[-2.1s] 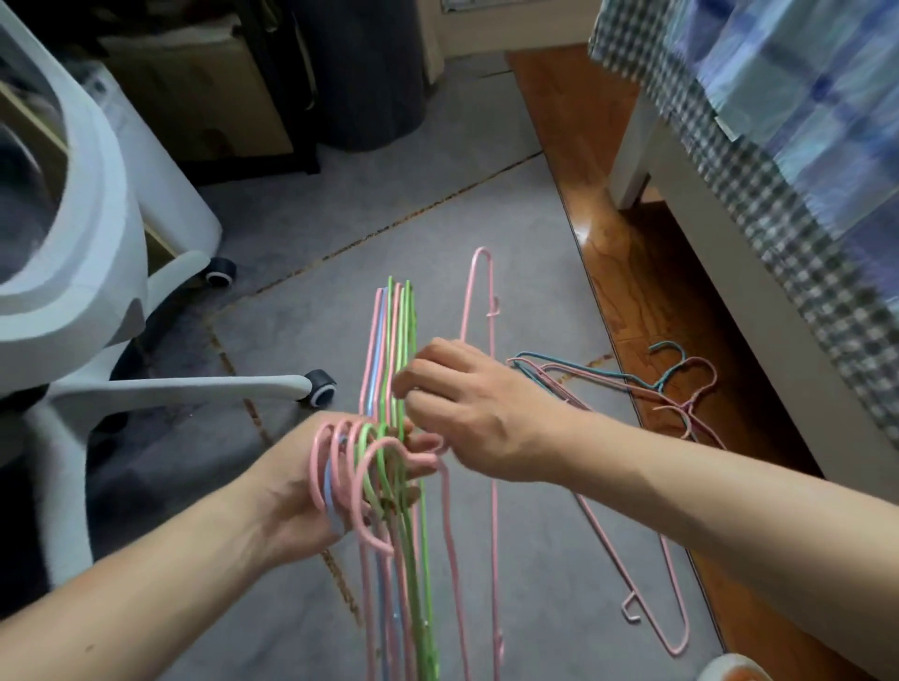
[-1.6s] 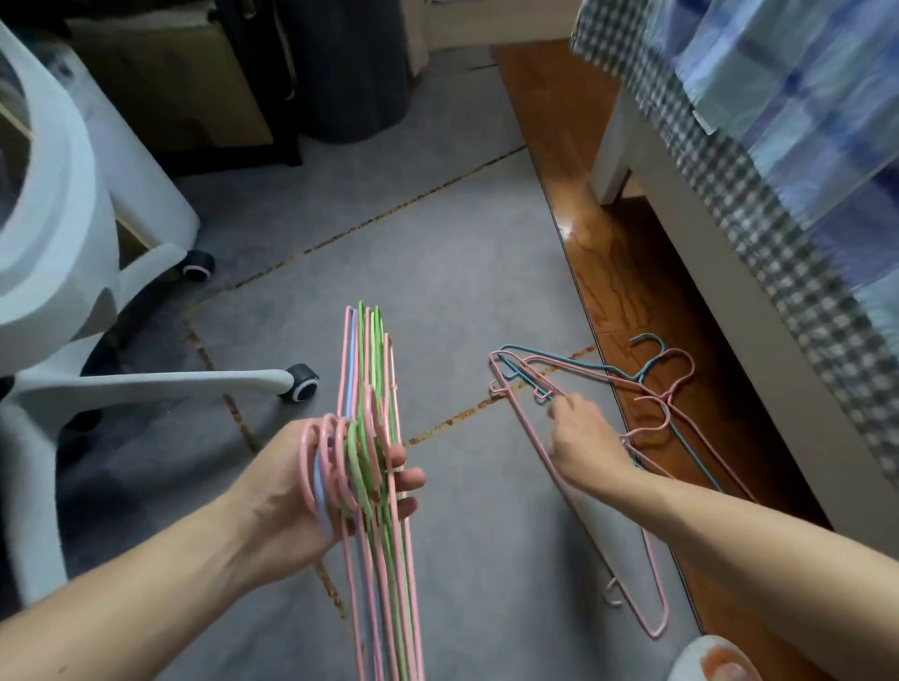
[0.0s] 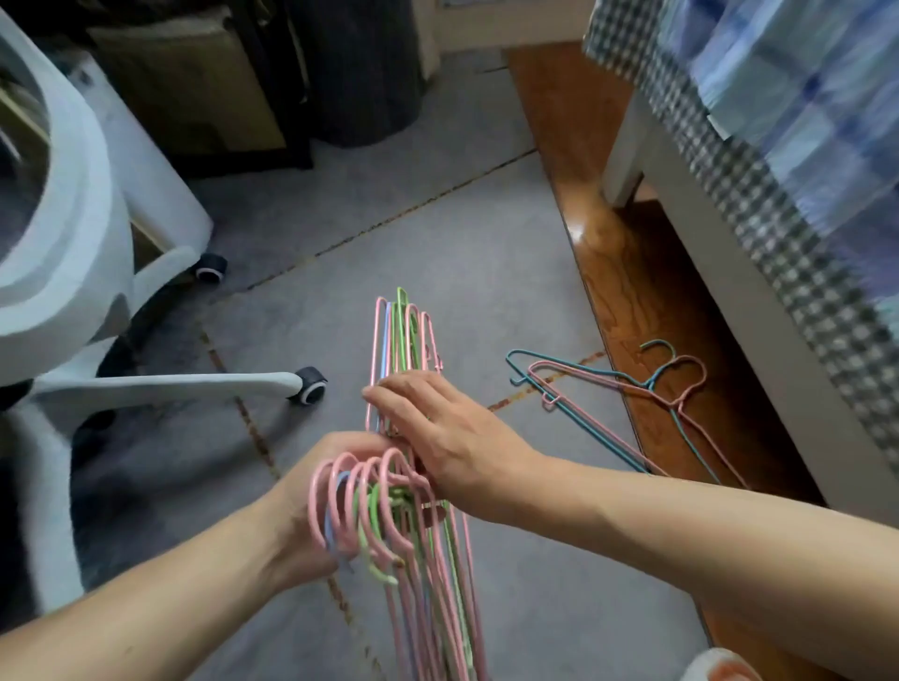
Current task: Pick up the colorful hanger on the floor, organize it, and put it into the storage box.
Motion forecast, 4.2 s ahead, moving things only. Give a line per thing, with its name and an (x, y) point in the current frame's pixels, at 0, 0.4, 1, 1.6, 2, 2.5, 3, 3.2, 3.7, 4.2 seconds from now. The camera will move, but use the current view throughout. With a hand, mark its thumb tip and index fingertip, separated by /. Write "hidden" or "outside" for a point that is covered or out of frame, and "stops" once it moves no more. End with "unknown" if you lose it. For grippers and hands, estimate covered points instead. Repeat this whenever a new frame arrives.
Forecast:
bunch of pink, green and blue hangers: (410, 484) (423, 487) (428, 462) (409, 449) (381, 459) (97, 486) hidden hidden hidden hidden
pink plastic hanger: (646, 421) (646, 421) (688, 442) (636, 417) (594, 366) hidden hidden hidden hidden hidden
teal plastic hanger: (618, 407) (618, 407) (618, 407) (633, 416) (590, 366) hidden hidden hidden hidden hidden
right hand: (400, 441)/(380, 385) (573, 388)/(550, 354) (712, 432)/(701, 427) (658, 409)/(662, 392) (622, 358)/(614, 357) (558, 378)/(601, 455) unknown

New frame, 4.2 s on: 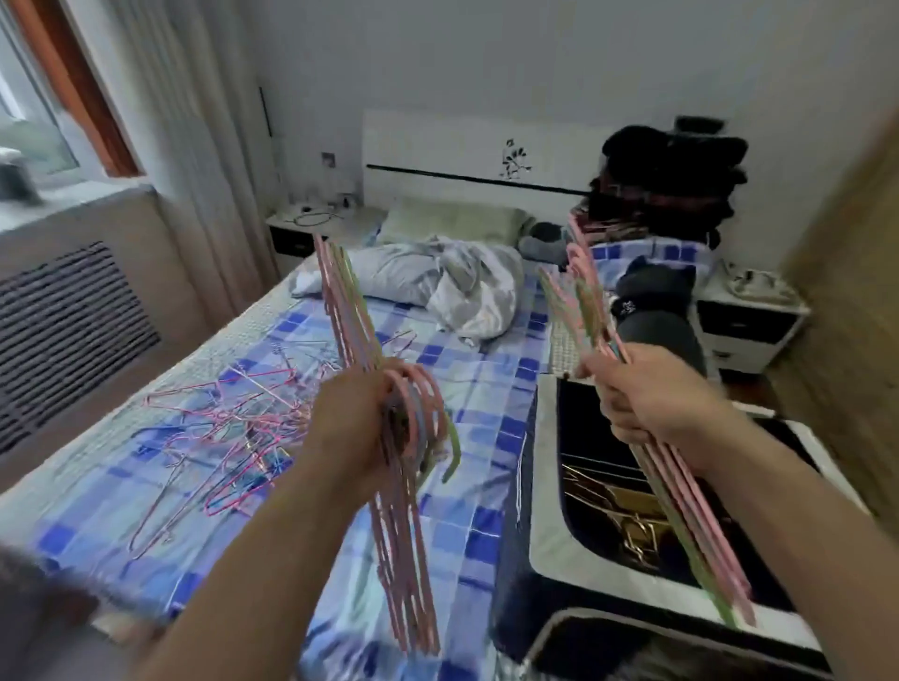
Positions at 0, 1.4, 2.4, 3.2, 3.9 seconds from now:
bunch of pink, green and blue hangers: (382, 435) (628, 423) (610, 427) (626, 411) (639, 399)
small bunch of pink, green and teal hangers: (639, 421) (808, 355) (765, 441) (714, 463) (681, 477)
left hand: (416, 390)/(423, 390) (629, 380)/(606, 377) (550, 385)/(566, 365) unknown
right hand: (583, 358)/(578, 379) (753, 404)/(742, 380) (742, 438)/(736, 434) unknown

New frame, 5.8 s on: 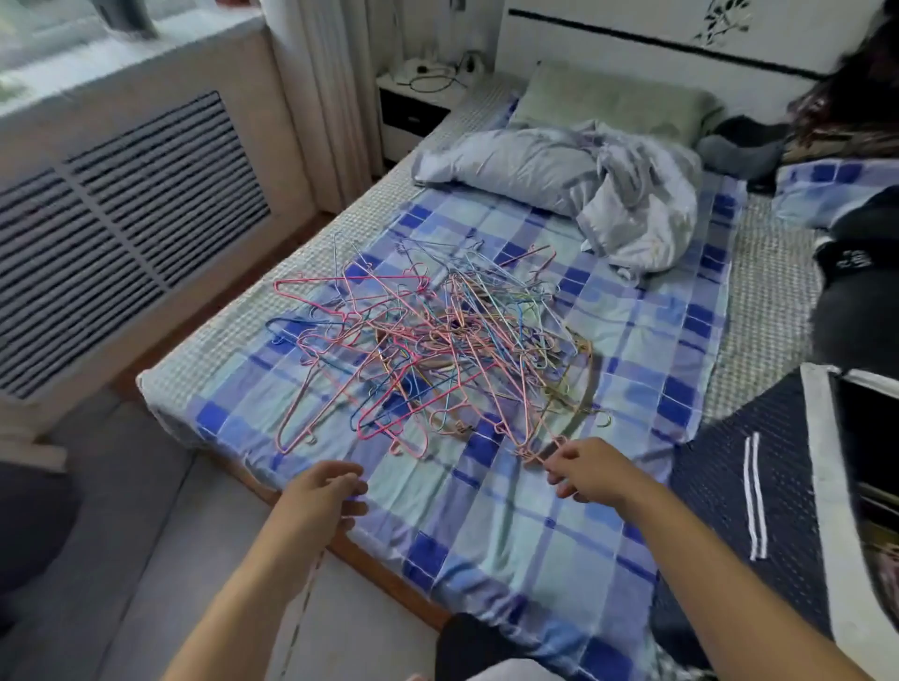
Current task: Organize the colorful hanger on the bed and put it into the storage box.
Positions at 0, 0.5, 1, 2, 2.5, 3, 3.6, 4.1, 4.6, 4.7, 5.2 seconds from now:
bunch of mostly pale pink hangers: hidden hidden hidden (320, 280) (293, 306) (338, 272) (326, 281) (288, 299) (344, 277) (351, 272) (243, 322)
pale pink hanger: (513, 386) (503, 369) (462, 287) hidden hidden hidden hidden hidden hidden hidden hidden
pale pink hanger: hidden hidden hidden (469, 312) (468, 301) (494, 253) hidden hidden hidden hidden hidden
pale pink hanger: hidden hidden hidden (478, 333) (446, 314) (446, 314) (446, 314) (505, 383) (490, 280) (411, 231) hidden
pale pink hanger: hidden hidden hidden hidden hidden hidden hidden (398, 269) (394, 280) (394, 283) (391, 291)
left hand: (349, 481)/(364, 474) (310, 380)/(321, 380) (368, 302)/(376, 305) (330, 251)/(340, 245) (297, 298)/(310, 295) (351, 242)/(365, 243) (346, 231)/(366, 256) (295, 293)/(307, 291) (350, 271)/(357, 270) (363, 261)/(367, 261) (240, 303)/(249, 299)
right hand: (554, 465)/(556, 476) (516, 407)/(523, 414) (490, 323)/(477, 328) (464, 355)/(460, 359) (466, 302)/(475, 303) (499, 234)/(502, 267) (389, 299)/(405, 301) (487, 404)/(489, 407) (496, 303)/(482, 318) (423, 263)/(419, 245) (383, 303)/(385, 303)

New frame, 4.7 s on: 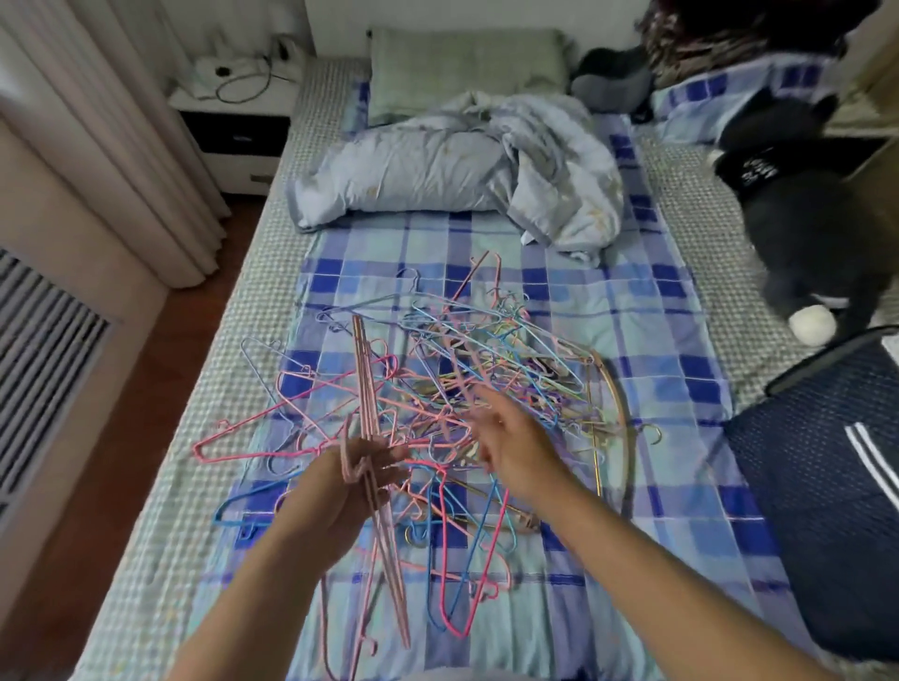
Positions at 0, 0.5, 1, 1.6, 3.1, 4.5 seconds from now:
bunch of mostly pale pink hangers: (377, 477) (216, 599) (186, 602) (245, 471) (276, 527) (220, 497)
pale pink hanger: (383, 405) (369, 402) (392, 379) (355, 380) hidden hidden
pale blue hanger: hidden hidden hidden hidden (467, 525) (484, 499)
left hand: (381, 449)/(391, 449) (190, 565)/(206, 558) (189, 559)/(200, 556) (243, 456)/(260, 416) (263, 446)/(270, 450) (169, 438)/(172, 443)
right hand: (469, 413)/(455, 394) (384, 439)/(381, 431) (421, 369)/(420, 375) (402, 443)/(404, 464) (426, 524)/(416, 527) (469, 529)/(438, 524)

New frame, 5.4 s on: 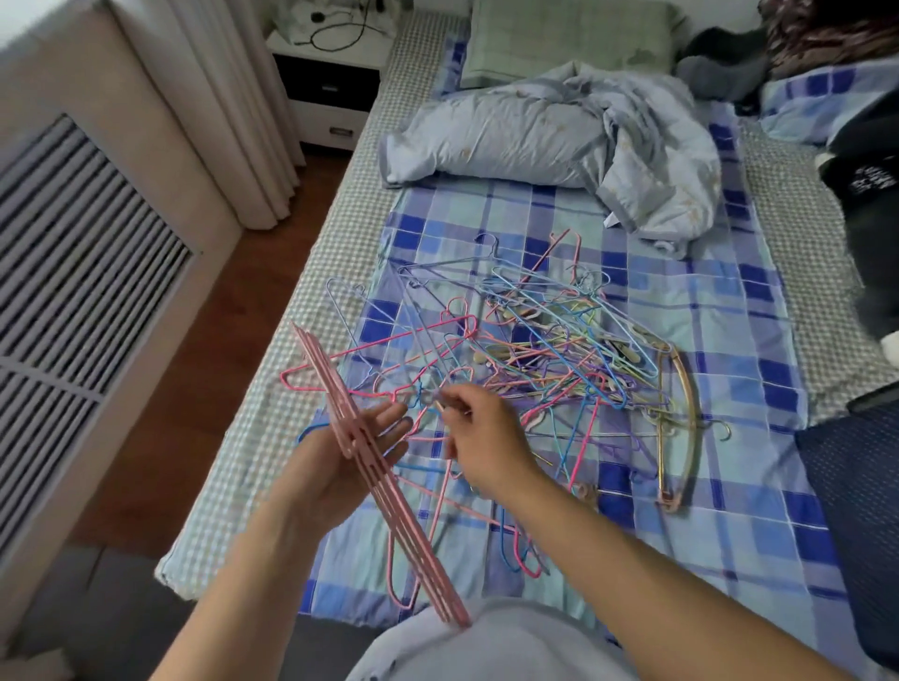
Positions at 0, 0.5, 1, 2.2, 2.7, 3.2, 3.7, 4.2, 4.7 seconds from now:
bunch of mostly pale pink hangers: (377, 475) (276, 542) (280, 566) (284, 534) (297, 542) (313, 533) (301, 571) (314, 538) (350, 471)
pale blue hanger: (421, 379) (276, 523) (280, 553) (293, 528) hidden hidden hidden hidden hidden
pink plastic hanger: (421, 513) (419, 476) (397, 434) (435, 584) stops
pale pink hanger: hidden (444, 474) hidden (461, 448) (469, 454) (384, 485) (365, 534) (339, 530) hidden
left hand: (370, 420)/(399, 407) (275, 486)/(282, 498) (266, 524)/(280, 532) (293, 495)/(309, 491) (287, 487)/(299, 491) (290, 476)/(320, 463) (293, 502)/(305, 497) (313, 472)/(343, 461) (356, 413)/(385, 392)
right hand: (457, 411)/(436, 405) (434, 477)/(430, 480) (421, 453)/(413, 463) (463, 460)/(453, 470) (491, 466)/(485, 462) (411, 468)/(393, 480) (365, 527)/(354, 539) (289, 492)/(292, 501) (332, 384)/(317, 400)

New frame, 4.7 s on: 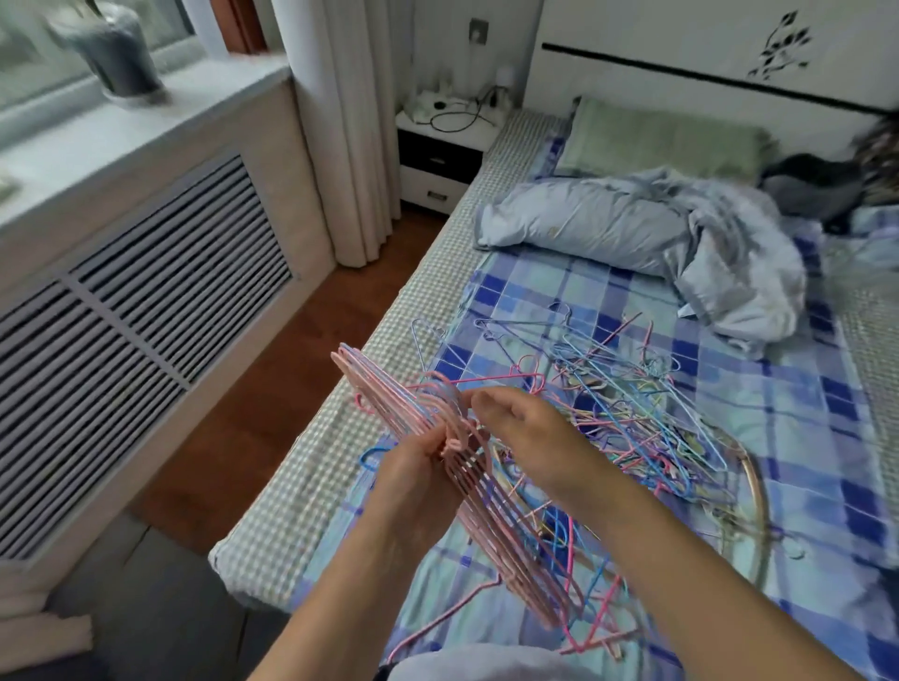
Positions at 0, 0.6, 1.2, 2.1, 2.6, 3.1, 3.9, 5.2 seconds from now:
bunch of mostly pale pink hangers: (457, 477) (430, 492) (403, 473) (278, 400) (409, 447) (309, 434) (412, 455) (335, 623)
small bunch of pink and pale blue hangers: hidden (519, 481) (477, 447) (494, 454) (511, 489) (647, 433) (436, 470) hidden
left hand: (463, 430)/(487, 418) (421, 439)/(441, 423) (409, 415)/(432, 409) (307, 401)/(334, 400) (458, 439)/(463, 447) (369, 421)/(367, 429) (452, 409)/(460, 408) (329, 579)/(341, 580)
right hand: (467, 396)/(449, 407) (515, 362)/(512, 404) (437, 396)/(458, 426) (482, 416)/(491, 420) (477, 439)/(503, 454) (630, 354)/(646, 385) (441, 378)/(430, 391) (487, 558)/(505, 549)

